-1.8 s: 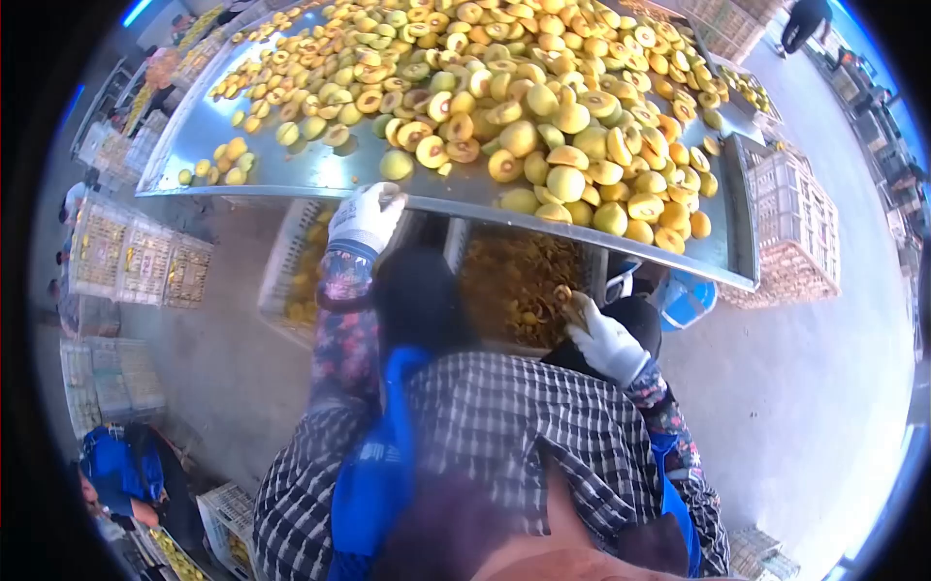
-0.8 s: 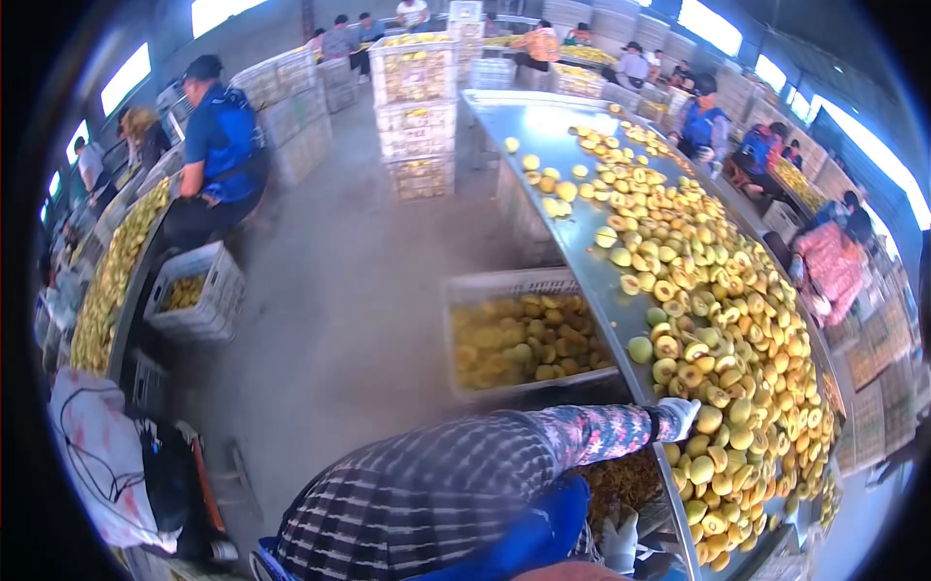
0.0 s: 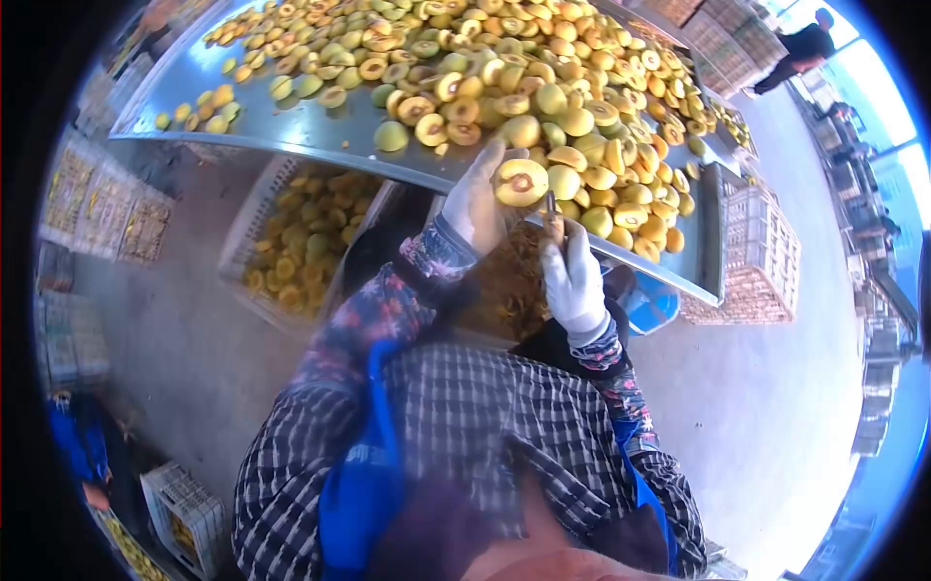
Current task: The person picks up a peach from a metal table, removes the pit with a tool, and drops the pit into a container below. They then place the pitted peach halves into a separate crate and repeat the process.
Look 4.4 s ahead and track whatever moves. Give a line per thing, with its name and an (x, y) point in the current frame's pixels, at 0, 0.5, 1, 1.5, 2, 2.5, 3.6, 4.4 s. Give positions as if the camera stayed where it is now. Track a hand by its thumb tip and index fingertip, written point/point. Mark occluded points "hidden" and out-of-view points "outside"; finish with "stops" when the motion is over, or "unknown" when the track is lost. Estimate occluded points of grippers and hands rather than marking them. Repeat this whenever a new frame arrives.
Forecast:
pitting knife: (553, 221) (536, 230) (535, 227) (529, 245) (540, 262) (532, 302) (567, 244) (538, 236)
yellow peach half: (521, 183) (533, 206) (544, 203) (545, 222) (563, 237) hidden hidden hidden
yellow peach half: (567, 157) (567, 157) (567, 157) (567, 157) (567, 157) (567, 157) (515, 185) (539, 212)
left hand: (502, 159)/(526, 155) (522, 166)/(539, 186) (518, 167)/(537, 181) (540, 186)/(548, 207) (547, 188)/(559, 215) (436, 160)/(424, 141) (493, 137)/(528, 151) (540, 170)/(556, 197)
right hand: (546, 244)/(554, 220) (532, 254)/(549, 229) (529, 252)/(545, 227) (532, 265)/(531, 249) (557, 269)/(533, 278) (531, 322)/(533, 293) (566, 268)/(576, 236) (538, 267)/(551, 240)

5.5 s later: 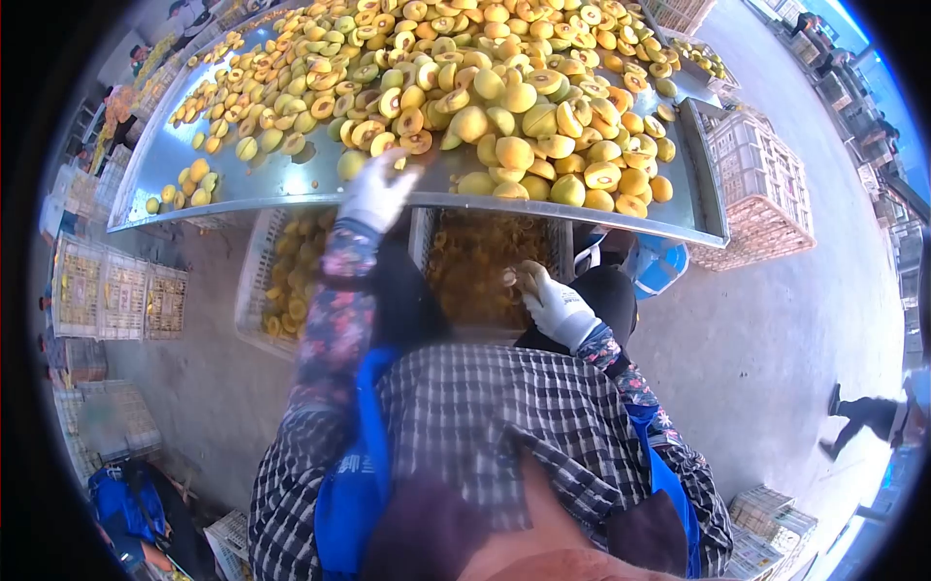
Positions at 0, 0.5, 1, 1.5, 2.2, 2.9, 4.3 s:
pitting knife: (521, 280) (548, 262) (510, 205) (503, 216) (504, 215) (500, 226) (484, 251)
yellow peach half: (514, 153) (509, 149) (489, 188) (490, 192) (490, 197) (491, 200) (474, 213)
left hand: (415, 173)/(400, 154) (506, 138)/(514, 124) (455, 141)/(499, 157) (463, 151)/(500, 171) (470, 165)/(501, 170) (471, 176)/(492, 179) (447, 172)/(475, 187)
right hand: (528, 299)/(526, 267) (544, 281)/(547, 249) (508, 232)/(525, 205) (498, 251)/(512, 218) (502, 242)/(517, 216) (505, 249)/(520, 236) (505, 253)/(483, 272)

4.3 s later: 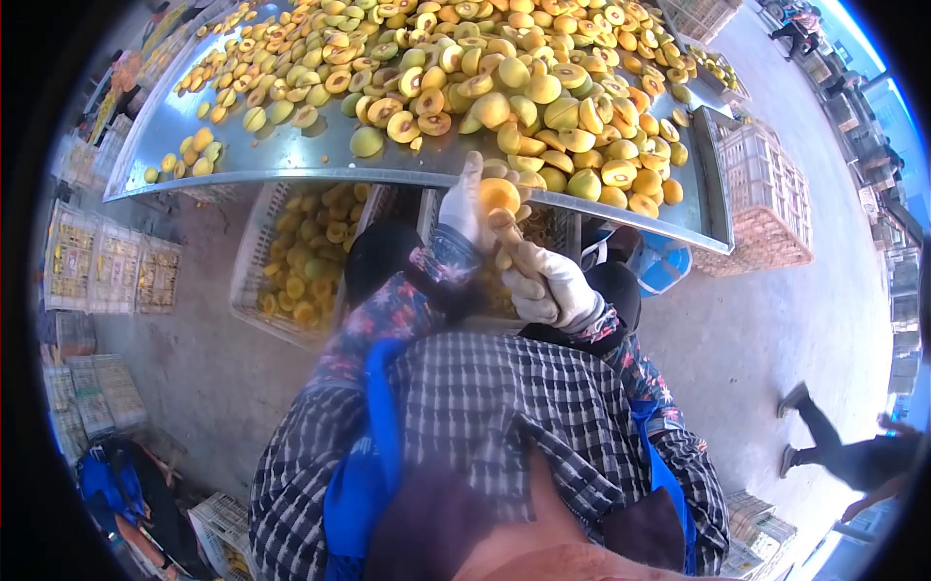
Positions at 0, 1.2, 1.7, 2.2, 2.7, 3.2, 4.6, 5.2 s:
pitting knife: (509, 237) (545, 188) (529, 196) (531, 191) (523, 193) (522, 192) (508, 237) (542, 260)
yellow peach half: (492, 110) (506, 153) (517, 168) (526, 161) (520, 165) (523, 160) (509, 213) hidden
left hand: (475, 155)/(500, 173) (477, 118)/(516, 120) (493, 139)/(517, 142) (495, 147)/(515, 133) (494, 152)/(513, 143) (503, 160)/(518, 146) (506, 157)/(519, 189) (381, 172)/(363, 159)
right hand: (531, 241)/(507, 259) (542, 219)/(552, 188) (525, 226)/(545, 192) (524, 217)/(538, 190) (520, 220)/(532, 194) (514, 215)/(527, 197) (513, 250)/(500, 258) (545, 275)/(545, 268)

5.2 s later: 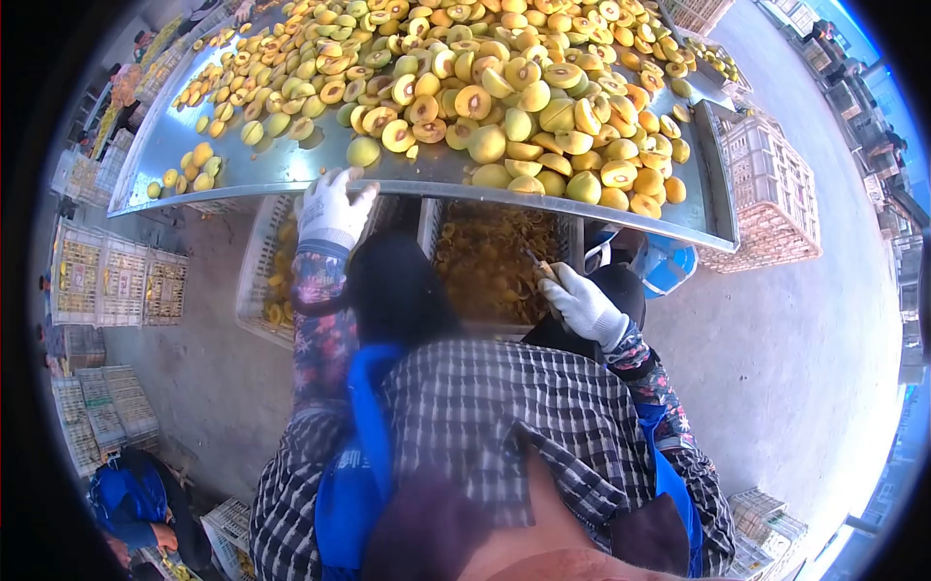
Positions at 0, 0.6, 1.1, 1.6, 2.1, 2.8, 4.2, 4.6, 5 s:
pitting knife: (541, 267) (531, 270) (524, 239) (526, 196) (506, 189) (514, 207) (527, 290) (542, 222) (535, 188)
yellow peach half: (487, 142) (487, 142) (491, 151) (479, 159) (490, 162) (509, 178) hidden hidden hidden
yellow peach half: (473, 102) (473, 102) (473, 102) (473, 102) (473, 102) (473, 102) (473, 102) (485, 145) (514, 163)
left hand: (375, 185)/(357, 172) (477, 129)/(471, 114) (499, 158)/(471, 142) (461, 140)/(485, 123) (460, 144)/(489, 127) (479, 158)/(502, 149) (479, 138)/(454, 116) (469, 137)/(489, 118) (482, 133)/(526, 141)
right hand: (544, 283)/(545, 275) (531, 287)/(529, 278) (527, 253)/(521, 258) (528, 222)/(527, 200) (504, 219)/(521, 196) (511, 232)/(519, 218) (525, 309)/(523, 290) (537, 250)/(537, 228) (531, 212)/(543, 195)

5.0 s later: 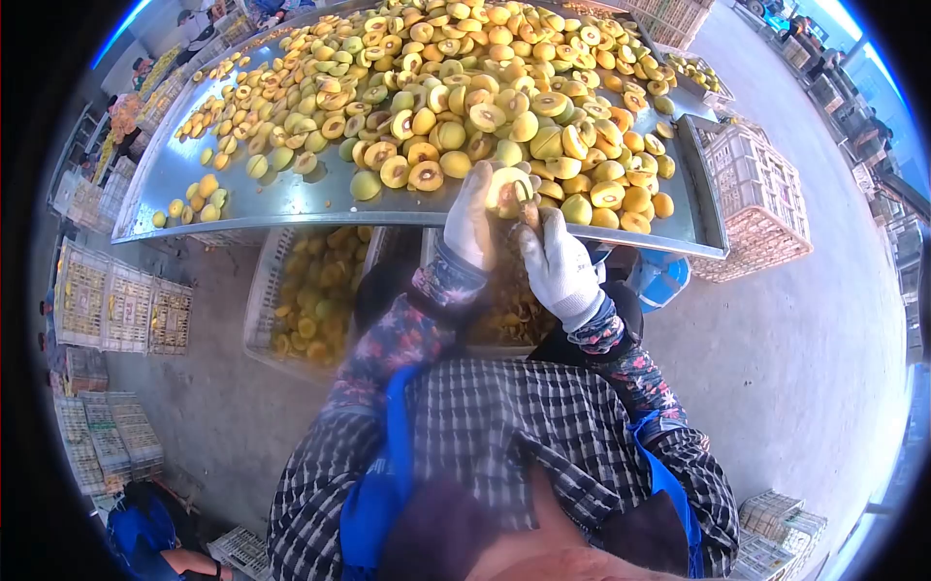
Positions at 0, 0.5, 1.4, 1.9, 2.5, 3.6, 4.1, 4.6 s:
pitting knife: (528, 212) (517, 228) (524, 254) (537, 307) (533, 289) (518, 242) stops
yellow peach half: (508, 190) (508, 206) (522, 226) hidden hidden hidden hidden hidden
yellow peach half: (425, 176) (425, 176) (425, 176) (425, 176) (422, 190) (506, 222) stops
left hand: (478, 164)/(517, 169) (494, 175)/(514, 182) (509, 185)/(533, 200) (358, 213)/(344, 204) (443, 184)/(428, 170) (489, 182)/(523, 200) (477, 185)/(501, 188) (478, 201)/(500, 199)
right hand: (526, 234)/(536, 218) (519, 256)/(530, 233) (542, 253)/(519, 273) (546, 326)/(544, 296) (542, 310)/(541, 278) (523, 265)/(534, 249) (514, 257)/(526, 234) (508, 263)/(523, 244)

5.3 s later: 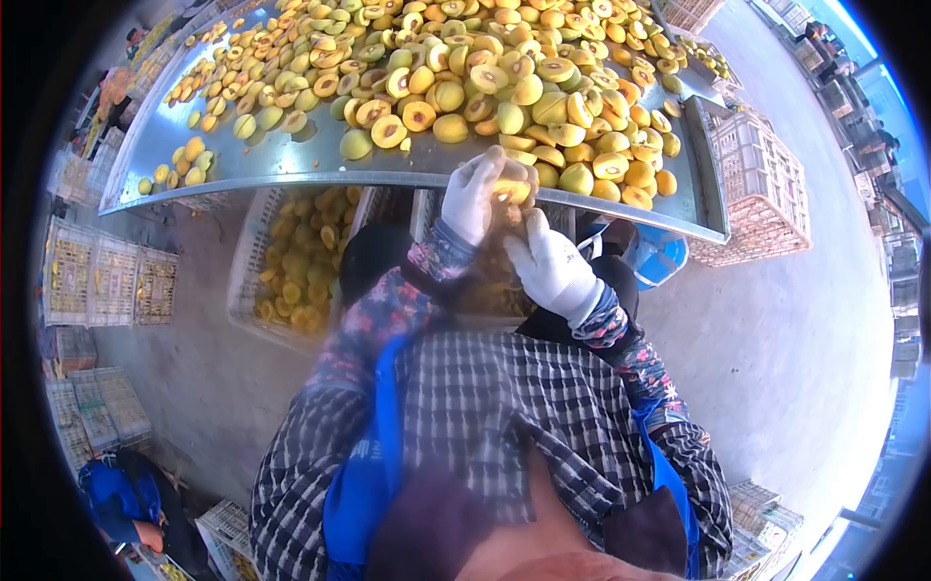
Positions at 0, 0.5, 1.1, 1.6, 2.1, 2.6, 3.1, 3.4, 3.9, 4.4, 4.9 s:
pitting knife: (514, 215) (508, 229) (523, 250) (515, 269) (536, 250) (532, 157) (531, 185) (514, 190) (508, 202) (499, 214) (489, 229)
yellow peach half: (511, 189) (508, 200) (418, 187) hidden hidden hidden hidden hidden hidden hidden hidden
yellow peach half: (449, 128) (449, 128) (449, 128) (452, 123) (444, 111) (490, 174) (485, 168) (494, 173) (494, 182) (485, 195) (488, 203)
left hand: (492, 148)/(517, 170) (502, 155)/(516, 179) (408, 150)/(427, 159) (461, 138)/(459, 112) (432, 95)/(445, 100) (472, 154)/(504, 144) (461, 148)/(503, 146) (476, 155)/(504, 141) (478, 150)/(508, 159) (460, 141)/(498, 162) (482, 156)/(499, 172)
right hand: (509, 241)/(517, 225) (525, 231)/(505, 247) (538, 258)/(521, 268) (520, 288)/(520, 264) (536, 267)/(539, 235) (514, 184)/(533, 147) (523, 210)/(530, 186) (509, 215)/(523, 193) (507, 233)/(522, 202) (500, 238)/(500, 235) (495, 235)/(487, 246)

